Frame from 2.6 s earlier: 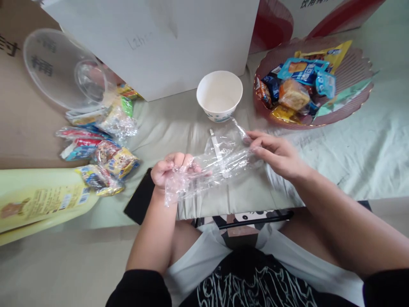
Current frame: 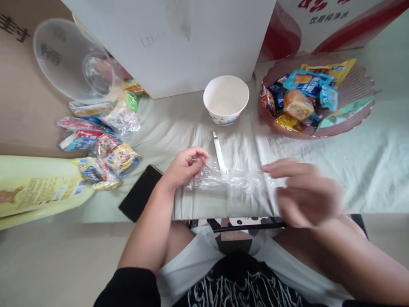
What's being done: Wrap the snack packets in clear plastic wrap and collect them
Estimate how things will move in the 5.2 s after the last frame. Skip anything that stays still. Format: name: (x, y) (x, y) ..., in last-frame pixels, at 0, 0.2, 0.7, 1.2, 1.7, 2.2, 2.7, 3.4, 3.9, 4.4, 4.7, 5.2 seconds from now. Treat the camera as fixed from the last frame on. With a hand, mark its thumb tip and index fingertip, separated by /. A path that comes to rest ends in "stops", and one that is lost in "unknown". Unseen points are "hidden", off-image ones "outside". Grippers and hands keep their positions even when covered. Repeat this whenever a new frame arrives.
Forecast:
clear plastic wrap sheet: (225, 180) (214, 182) (220, 204) (233, 196) (245, 159) (234, 165) (235, 165) (234, 163) (233, 170) (210, 224) (206, 221) (222, 166)
left hand: (207, 165)/(207, 159) (217, 177)/(221, 170) (216, 195)/(228, 189) (201, 161)/(210, 144) (198, 153)/(223, 149) (222, 169)/(230, 164) (233, 178)/(235, 165) (232, 184)/(237, 181) (235, 180)/(234, 183) unknown

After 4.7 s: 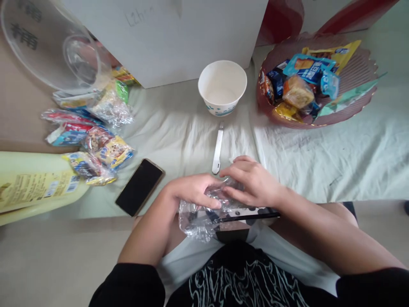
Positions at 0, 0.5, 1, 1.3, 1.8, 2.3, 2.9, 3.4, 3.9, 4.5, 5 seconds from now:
clear plastic wrap sheet: (203, 213) (218, 158) (220, 162) (226, 157) (222, 162) (222, 172) (226, 184) (230, 178) (229, 184) (229, 163) (227, 160)
left hand: (222, 208)/(230, 204) (210, 159)/(223, 166) (213, 154)/(220, 168) (218, 162)/(220, 164) (213, 164)/(219, 165) (209, 154)/(214, 157) (223, 170)/(225, 170) (223, 170)/(212, 169) (224, 169)/(221, 172) (215, 158)/(207, 144) (213, 152)/(208, 151)
right hand: (224, 188)/(220, 180) (241, 167)/(246, 143) (234, 165)/(228, 161) (241, 159)/(237, 156) (233, 164)/(228, 151) (234, 163)/(233, 152) (241, 161)/(238, 153) (237, 161)/(243, 167) (232, 168)/(229, 167) (247, 154)/(242, 142) (238, 155)/(242, 150)

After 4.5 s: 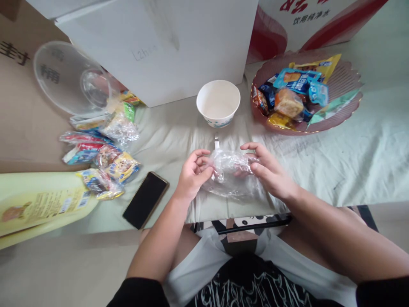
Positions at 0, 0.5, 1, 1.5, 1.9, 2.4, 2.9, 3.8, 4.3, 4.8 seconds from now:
left hand: (217, 168)/(209, 155) (214, 163)/(209, 162) (216, 166)/(210, 166) (216, 162)/(215, 165) (216, 162)/(210, 165) (213, 163)/(213, 165) (213, 169)/(209, 167) (229, 185)/(234, 163) (223, 171)/(225, 159) (229, 179)/(223, 157)
right hand: (246, 164)/(241, 152) (237, 165)/(242, 159) (236, 168)/(244, 173) (239, 163)/(245, 170) (239, 161)/(244, 166) (246, 159)/(245, 162) (239, 166)/(241, 157) (231, 187)/(224, 185) (231, 175)/(230, 160) (228, 177)/(226, 172)

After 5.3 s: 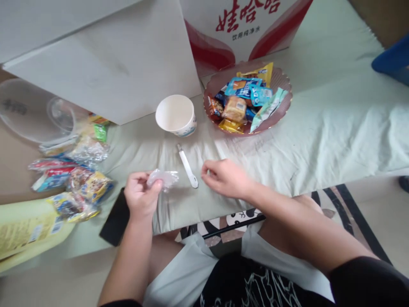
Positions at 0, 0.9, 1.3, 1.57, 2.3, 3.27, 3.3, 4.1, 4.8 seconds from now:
clear plastic wrap sheet: (163, 179) hidden hidden hidden hidden hidden hidden (171, 127) (171, 127)
white utility knife: (187, 167) (187, 167) (187, 167) (187, 167) (187, 167) (192, 159) (192, 160) (196, 153) (180, 170)
plastic-wrapped blue and yellow snack packets: (96, 187) (96, 187) (96, 187) (96, 187) hidden (166, 164) (165, 166) (163, 163) (149, 158)
left hand: (161, 180)/(146, 180) (187, 112)/(185, 112) (148, 79)/(150, 88) (171, 179)/(168, 191) (43, 211)/(58, 200) (147, 166)/(165, 157) (147, 166)/(164, 158) (150, 169)/(150, 153) (119, 164)/(134, 153)
right hand: (204, 175)/(203, 177) (200, 182)/(199, 183) (201, 180)/(202, 183) (202, 181)/(204, 183) (103, 200)/(97, 194) (202, 166)/(199, 158) (201, 167)/(197, 158) (200, 162)/(201, 161) (192, 175)/(185, 172)

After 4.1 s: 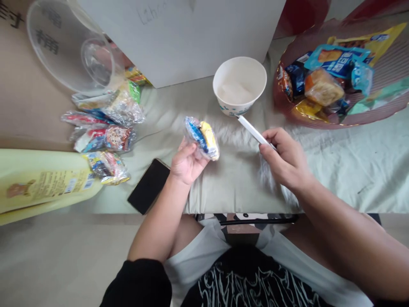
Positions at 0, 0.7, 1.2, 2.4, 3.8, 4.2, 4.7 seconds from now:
white utility knife: (254, 133) (230, 150) (247, 140) (239, 139) stops
plastic-wrapped blue and yellow snack packets: (202, 138) (189, 129) (226, 148) (224, 158) (224, 155) (224, 152) (227, 151)
left hand: (198, 141)/(195, 123) (167, 127)/(180, 119) (208, 147)/(207, 144) (198, 143)/(199, 144) (193, 146)/(189, 138) (180, 135)/(183, 139) (193, 148)/(194, 143)
right hand: (259, 146)/(257, 144) (245, 159)/(232, 153) (256, 146)/(249, 138) (256, 157)/(252, 163) (258, 166)/(252, 148) (265, 149)/(261, 149) (268, 151)/(257, 143)

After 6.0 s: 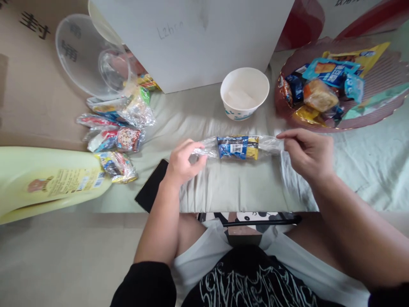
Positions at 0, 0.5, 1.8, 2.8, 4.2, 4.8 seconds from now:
plastic-wrapped blue and yellow snack packets: (238, 148) (237, 148) (231, 157) (231, 159) (236, 148) (227, 158)
left hand: (199, 155)/(202, 152) (209, 158)/(211, 153) (196, 156)/(205, 152) (197, 154)/(207, 152) (187, 146)/(188, 157) (194, 145)/(196, 153)
right hand: (283, 140)/(273, 142) (267, 151)/(265, 138) (269, 161)/(259, 155) (260, 163)/(259, 164) (297, 130)/(281, 141) (272, 156)/(267, 143)

